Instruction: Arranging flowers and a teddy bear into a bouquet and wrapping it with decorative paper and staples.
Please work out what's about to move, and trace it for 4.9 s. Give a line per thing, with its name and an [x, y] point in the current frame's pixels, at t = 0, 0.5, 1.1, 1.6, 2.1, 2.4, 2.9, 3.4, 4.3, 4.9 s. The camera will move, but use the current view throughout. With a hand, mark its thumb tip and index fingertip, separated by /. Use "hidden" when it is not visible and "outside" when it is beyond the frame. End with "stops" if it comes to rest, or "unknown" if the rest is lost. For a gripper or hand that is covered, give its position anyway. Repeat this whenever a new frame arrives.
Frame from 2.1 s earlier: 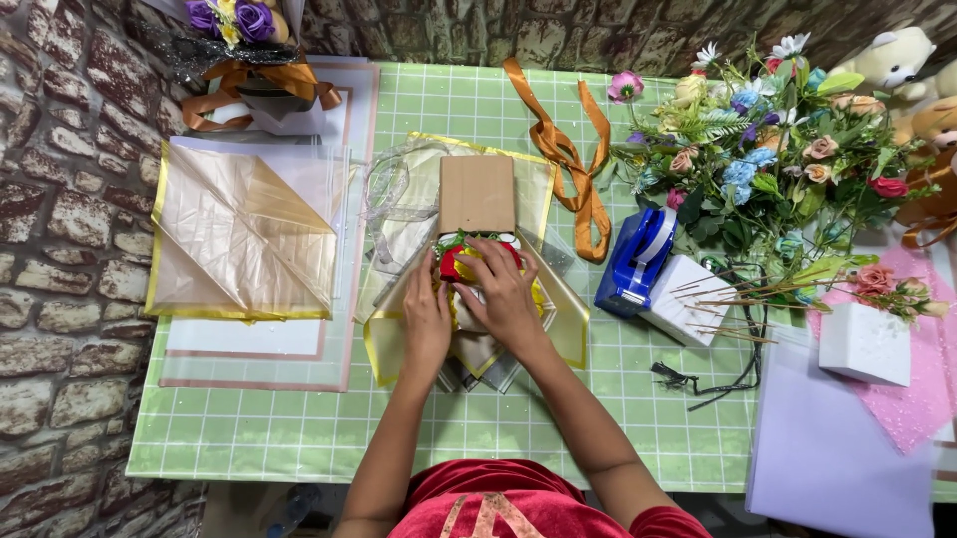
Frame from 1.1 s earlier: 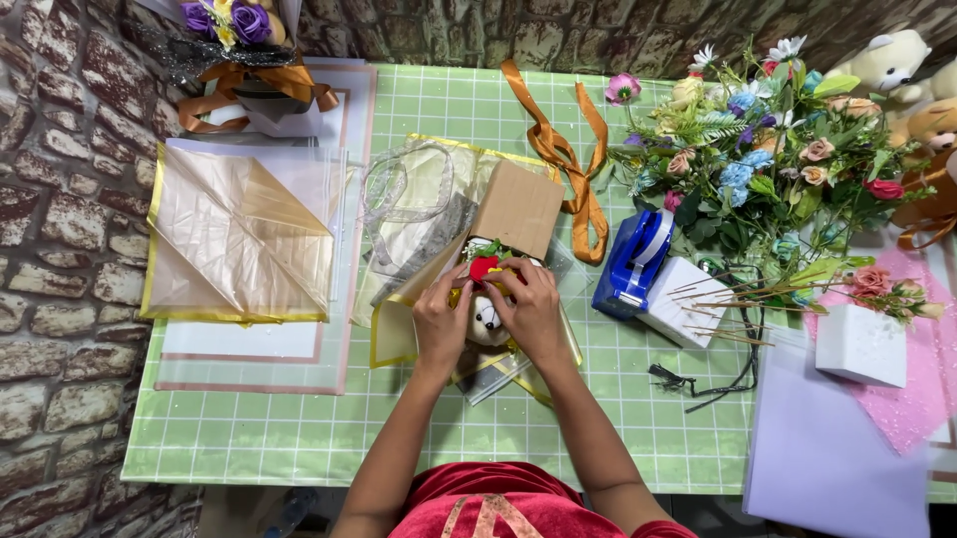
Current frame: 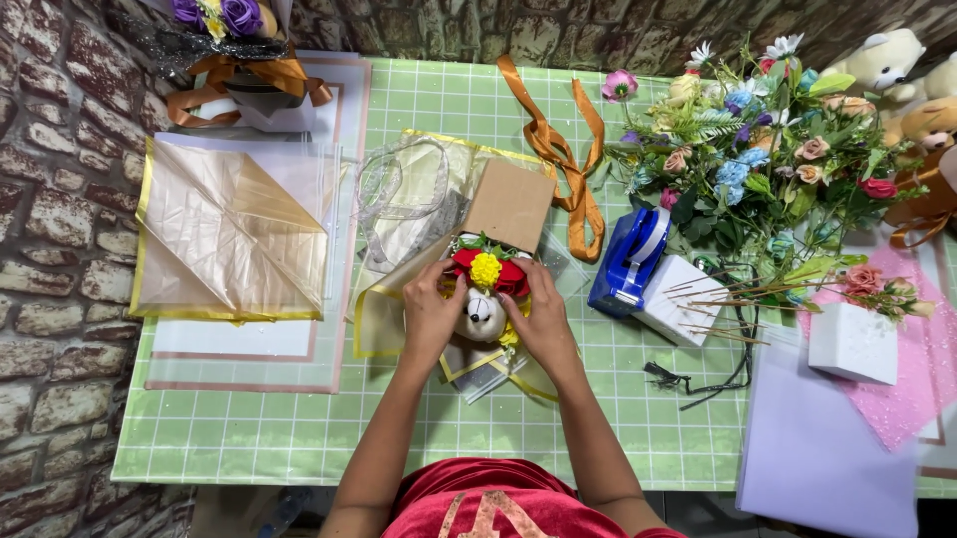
left hand: [460, 277]/[454, 262] [454, 278]/[455, 265] [467, 275]/[461, 263] [468, 268]/[467, 262] [480, 278]/[474, 267] [475, 276]/[475, 271] [451, 269]/[454, 266] [491, 285]/[484, 262] [473, 281]/[454, 258] [478, 290]/[463, 265]
right hand: [502, 294]/[513, 258] [493, 289]/[510, 244] [480, 282]/[505, 242] [492, 284]/[513, 246] [499, 286]/[519, 248] [499, 286]/[518, 251] [497, 287]/[516, 252] [493, 292]/[524, 244] [510, 293]/[534, 261] [508, 299]/[532, 261]

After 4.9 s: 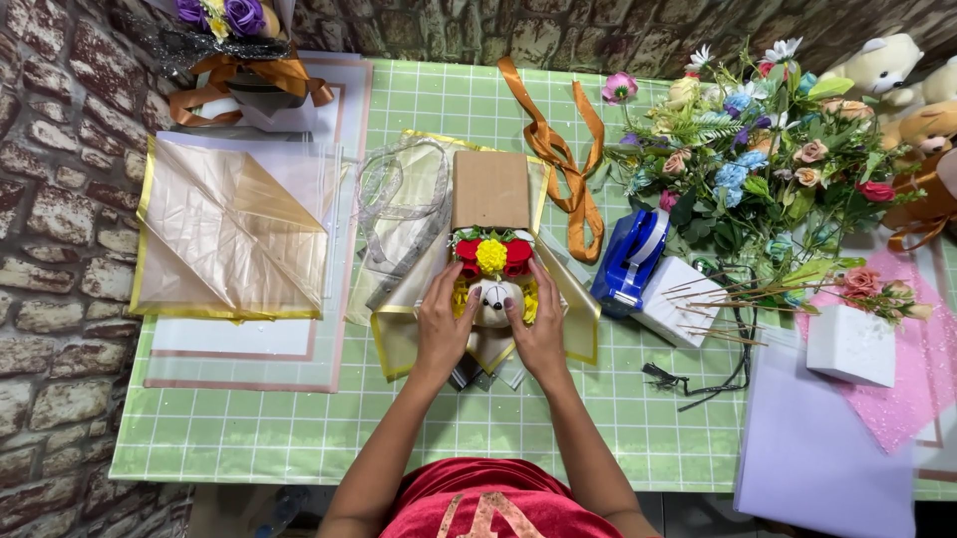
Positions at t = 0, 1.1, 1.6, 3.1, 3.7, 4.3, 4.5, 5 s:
teddy bear and flower bouquet with cardboard base: [490, 260] [490, 258] [487, 259] [466, 258] [450, 246] [436, 240] stops
left hand: [477, 290]/[463, 264] [473, 273]/[471, 255] [467, 276]/[464, 261] [468, 305]/[464, 294] [428, 296]/[439, 284] [435, 292]/[412, 258] [457, 309]/[460, 287] [414, 295]/[429, 287]
right hand: [507, 298]/[531, 261] [510, 283]/[527, 250] [494, 295]/[515, 259] [533, 297]/[536, 275] [517, 307]/[511, 302] [534, 291]/[542, 264] [513, 320]/[509, 301] [514, 308]/[512, 305]

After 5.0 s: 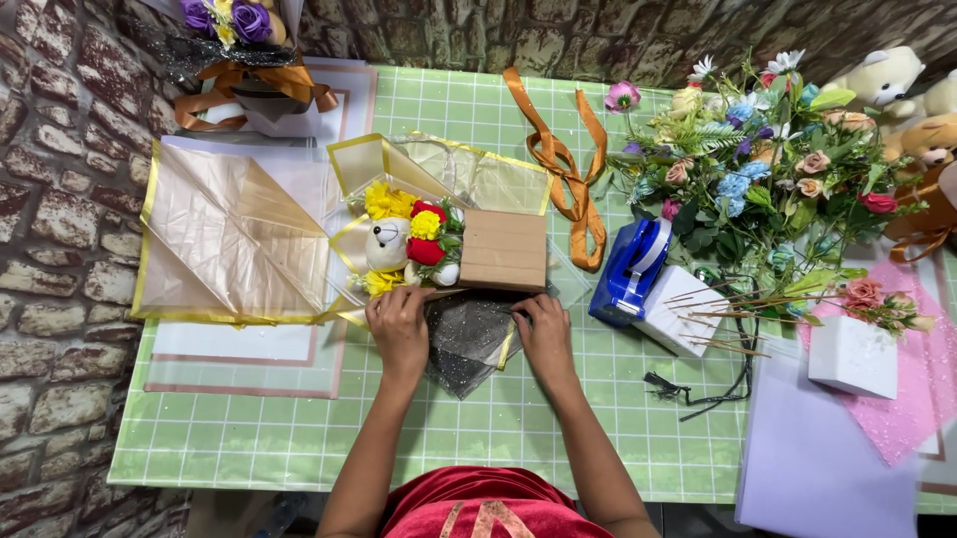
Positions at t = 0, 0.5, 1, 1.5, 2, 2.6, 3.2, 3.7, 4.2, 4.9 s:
teddy bear and flower bouquet with cardboard base: [434, 244] [432, 242] [435, 249] [416, 237] [421, 258] stops
left hand: [416, 302]/[431, 294] [443, 305]/[451, 299] [548, 310]/[501, 256] [516, 301]/[472, 237] [483, 314]/[435, 250] [491, 321]/[447, 259] stops
right hand: [516, 316]/[514, 312] [512, 322]/[514, 319] [517, 346]/[511, 333] [515, 343]/[515, 340] [522, 302]/[523, 275] [510, 284]/[515, 267] [498, 286]/[517, 269] [508, 280]/[509, 277] [505, 284]/[507, 279] [506, 293]/[514, 278]

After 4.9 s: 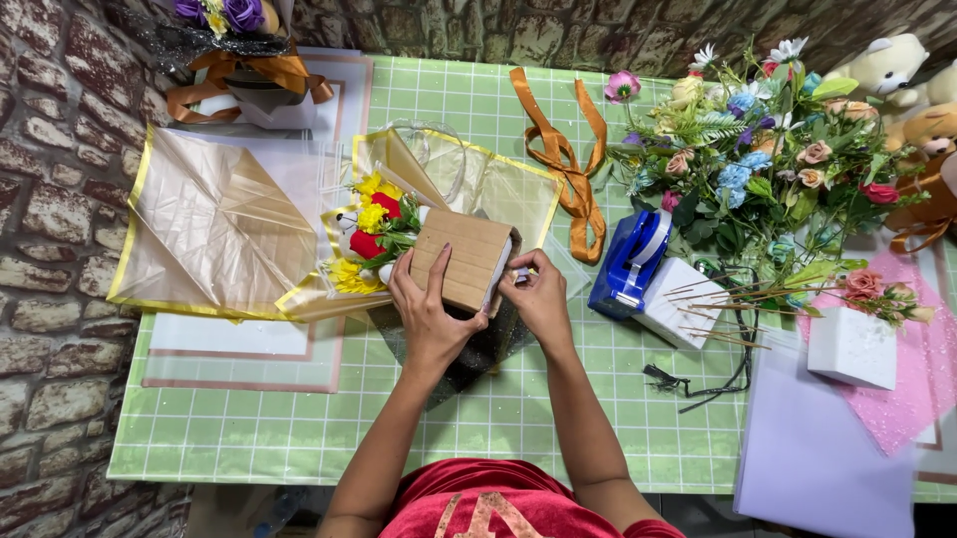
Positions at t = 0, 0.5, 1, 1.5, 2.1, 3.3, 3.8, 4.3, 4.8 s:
teddy bear and flower bouquet with cardboard base: [420, 248] [422, 248] [422, 247] [424, 250] [422, 250] [423, 251] [415, 250] [412, 236] [394, 223]
black glitter mesh sheet: [480, 342] [480, 342] [480, 342] [480, 342] [480, 342] [480, 342] [480, 342] [506, 332] [600, 312]
left hand: [490, 316]/[448, 249] [494, 312]/[448, 249] [494, 314]/[448, 250] [497, 320]/[454, 255] [497, 319]/[454, 254] [497, 316]/[455, 250] [489, 305]/[430, 245] [502, 317]/[459, 249] [474, 330]/[459, 259]
right hand: [504, 283]/[512, 268] [503, 274]/[522, 252] [509, 279]/[527, 248] [507, 282]/[530, 250] [509, 281]/[527, 242] [510, 279]/[533, 244] [534, 262]/[540, 244] [517, 291]/[529, 285] [604, 287]/[610, 285]

